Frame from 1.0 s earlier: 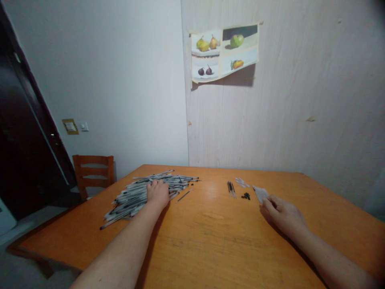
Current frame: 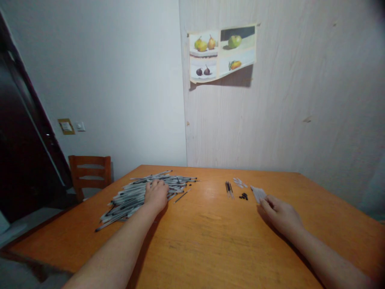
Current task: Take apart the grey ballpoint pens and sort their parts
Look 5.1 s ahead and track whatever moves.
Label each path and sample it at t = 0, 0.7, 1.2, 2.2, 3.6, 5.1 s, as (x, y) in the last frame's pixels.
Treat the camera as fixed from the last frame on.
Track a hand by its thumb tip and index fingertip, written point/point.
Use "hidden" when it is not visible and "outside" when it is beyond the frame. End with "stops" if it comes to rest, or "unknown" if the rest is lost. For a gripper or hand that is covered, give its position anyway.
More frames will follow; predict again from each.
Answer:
grey pen barrel: hidden (182, 193) (203, 204) (217, 208) (224, 196) (224, 197)
black pen tip: hidden (193, 193) (217, 208) (236, 214) hidden hidden
left hand: (165, 192)/(167, 193) (174, 194)/(176, 195) (193, 202)/(195, 204) (203, 203)/(203, 202) (225, 194)/(224, 195) (229, 197)/(229, 195)
right hand: (261, 201)/(266, 211) (260, 202)/(264, 210) (234, 217)/(229, 202) (237, 218)/(236, 221) (239, 206)/(241, 216) (238, 208)/(240, 219)

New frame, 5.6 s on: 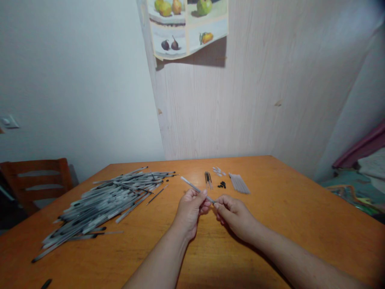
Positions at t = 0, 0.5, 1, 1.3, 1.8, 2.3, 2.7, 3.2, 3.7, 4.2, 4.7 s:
grey pen barrel: (199, 191) (200, 190) (202, 189) (200, 190) (199, 191) (198, 194) (199, 192) (192, 191) (187, 192) stops
black pen tip: hidden hidden hidden hidden hidden (215, 204) (217, 202) (218, 202) (221, 199) (226, 188) (225, 187)
translucent pen cap: (184, 180) (186, 178) (188, 176) (185, 179) (184, 181) (182, 184) (184, 181) (177, 183) (171, 186) stops
left hand: (207, 191)/(203, 197) (209, 192)/(206, 194) (204, 191)/(205, 187) (206, 191)/(203, 194) (207, 191)/(205, 189) (207, 191)/(204, 198) (206, 193)/(207, 191) (199, 189)/(199, 194) (192, 187)/(193, 192) stops
right hand: (214, 204)/(218, 214) (215, 203)/(219, 212) (216, 202)/(219, 210) (215, 204)/(219, 212) (215, 205)/(218, 210) (215, 208)/(217, 212) (217, 205)/(219, 209) (219, 206)/(219, 210) (224, 203)/(223, 206) (226, 190)/(229, 193) (225, 189)/(228, 192)

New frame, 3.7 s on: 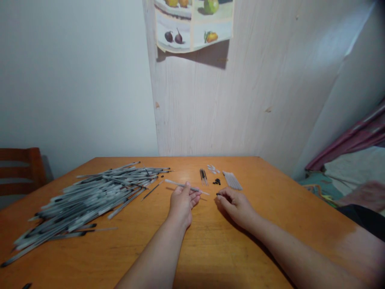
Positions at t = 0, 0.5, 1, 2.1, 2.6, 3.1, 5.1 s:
grey pen barrel: (185, 187) (184, 186) (184, 186) (185, 187) (173, 184) (171, 184) (207, 181)
black pen tip: (218, 194) (221, 184) (220, 184) hidden hidden hidden hidden
thin ink refill: (205, 193) (204, 192) (204, 192) (204, 193) (211, 193) (209, 180) (204, 175)
translucent pen cap: (168, 181) (167, 182) (168, 182) (168, 181) (156, 182) (154, 180) (207, 167)
left hand: (190, 183)/(191, 188) (189, 181)/(191, 187) (190, 182)/(192, 187) (189, 180)/(192, 187) (178, 177)/(182, 185) (178, 176)/(181, 185) (210, 192)/(208, 192)
right hand: (220, 198)/(219, 201) (221, 186)/(223, 190) (220, 185)/(222, 189) (211, 197)/(211, 201) (230, 201)/(232, 208) (217, 187)/(220, 193) (209, 162)/(206, 174)

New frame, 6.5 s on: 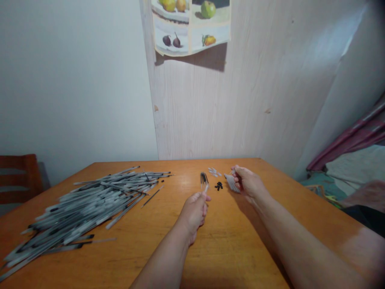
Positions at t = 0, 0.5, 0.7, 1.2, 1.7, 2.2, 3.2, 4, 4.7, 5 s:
grey pen barrel: (205, 191) (198, 190) (198, 189) (198, 190) (198, 194) (200, 200) (243, 176) (242, 183) stops
translucent pen cap: (233, 170) (223, 170) (220, 172) (217, 175) stops
left hand: (206, 191)/(209, 201) (199, 189)/(203, 197) (199, 188)/(202, 197) (199, 189)/(203, 196) (198, 194)/(202, 195) (200, 191)/(202, 193) (201, 190)/(199, 192) (202, 191)/(200, 193) stops
right hand: (235, 166)/(233, 172) (225, 173)/(227, 175) (224, 174)/(224, 176) (221, 179)/(222, 178) (222, 175)/(223, 178) (212, 192)/(214, 196) (248, 183)/(248, 187) (247, 187)/(247, 191) (248, 187)/(242, 186) (248, 186)/(243, 185)

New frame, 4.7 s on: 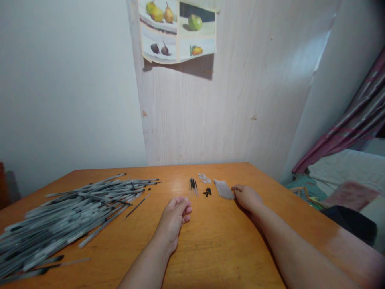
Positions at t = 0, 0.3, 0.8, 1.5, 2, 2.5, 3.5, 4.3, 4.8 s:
grey ballpoint pen: hidden hidden hidden hidden hidden hidden (97, 206) (135, 184) (184, 208)
left hand: (189, 199)/(187, 202) (189, 199)/(187, 203) (186, 199)/(185, 202) (165, 197)/(165, 198) (123, 200)/(124, 204) (76, 214)/(81, 213) (97, 209)/(99, 213) (140, 179)/(141, 181) (173, 184)/(170, 187)
right hand: (236, 192)/(231, 191) (237, 191)/(232, 190) (231, 182)/(232, 189) (213, 193)/(217, 202) (212, 194)/(217, 203) (211, 196)/(217, 205) (211, 197)/(216, 205) (211, 196)/(217, 204) (200, 206)/(203, 217)

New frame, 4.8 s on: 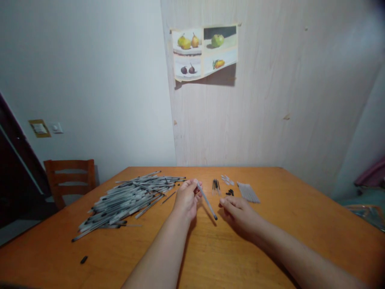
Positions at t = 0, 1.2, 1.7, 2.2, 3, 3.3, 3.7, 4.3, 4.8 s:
grey ballpoint pen: (208, 201) (225, 198) (228, 201) (227, 200) (207, 206) stops
translucent pen cap: (199, 186) (229, 192) (231, 194) (231, 194) (242, 184) (240, 185) (231, 182) (224, 180) (224, 180)
left hand: (198, 180)/(196, 182) (229, 200)/(227, 203) (232, 199)/(231, 206) (230, 199)/(229, 207) (211, 194)/(211, 195) stops
right hand: (221, 201)/(225, 213) (231, 186)/(229, 198) (231, 186)/(230, 198) unknown

